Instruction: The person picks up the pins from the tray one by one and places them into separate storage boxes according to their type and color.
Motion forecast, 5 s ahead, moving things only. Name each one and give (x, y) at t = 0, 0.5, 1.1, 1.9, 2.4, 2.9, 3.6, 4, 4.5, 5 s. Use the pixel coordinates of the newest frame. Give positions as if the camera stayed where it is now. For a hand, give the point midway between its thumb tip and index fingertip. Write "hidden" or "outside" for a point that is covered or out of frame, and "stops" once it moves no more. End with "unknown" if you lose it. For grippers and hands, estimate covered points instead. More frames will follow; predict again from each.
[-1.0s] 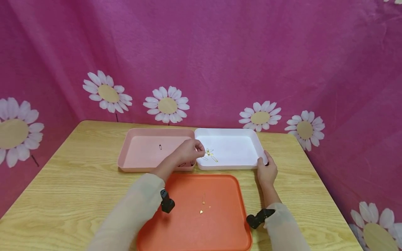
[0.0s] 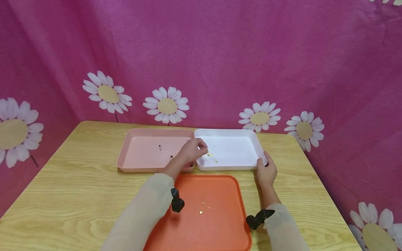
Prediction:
gold safety pin: (205, 210) (205, 210) (205, 210) (205, 210) (205, 210) (205, 210) (206, 213) (206, 212) (209, 185) (212, 160)
left hand: (209, 149) (209, 150) (207, 151) (203, 160) (203, 178) (201, 207) (201, 208) (200, 208) (204, 184) (207, 161)

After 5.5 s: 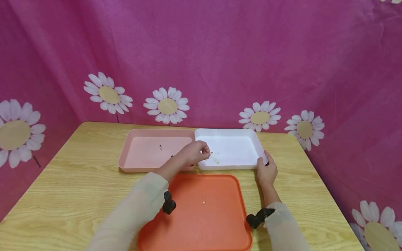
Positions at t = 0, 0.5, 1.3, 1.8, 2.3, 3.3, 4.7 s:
left hand: (210, 155) (212, 152) (213, 154) (216, 164) (209, 188) (201, 196) (202, 186)

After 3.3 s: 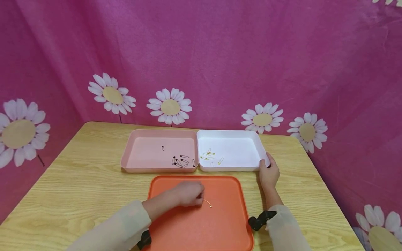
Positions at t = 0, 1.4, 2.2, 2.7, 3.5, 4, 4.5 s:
gold safety pin: (208, 203) (204, 196) (205, 196) (208, 167) (212, 147) (212, 155) (212, 155)
left hand: (203, 197) (204, 187) (201, 190) (204, 167) (210, 150) (212, 146) (210, 146)

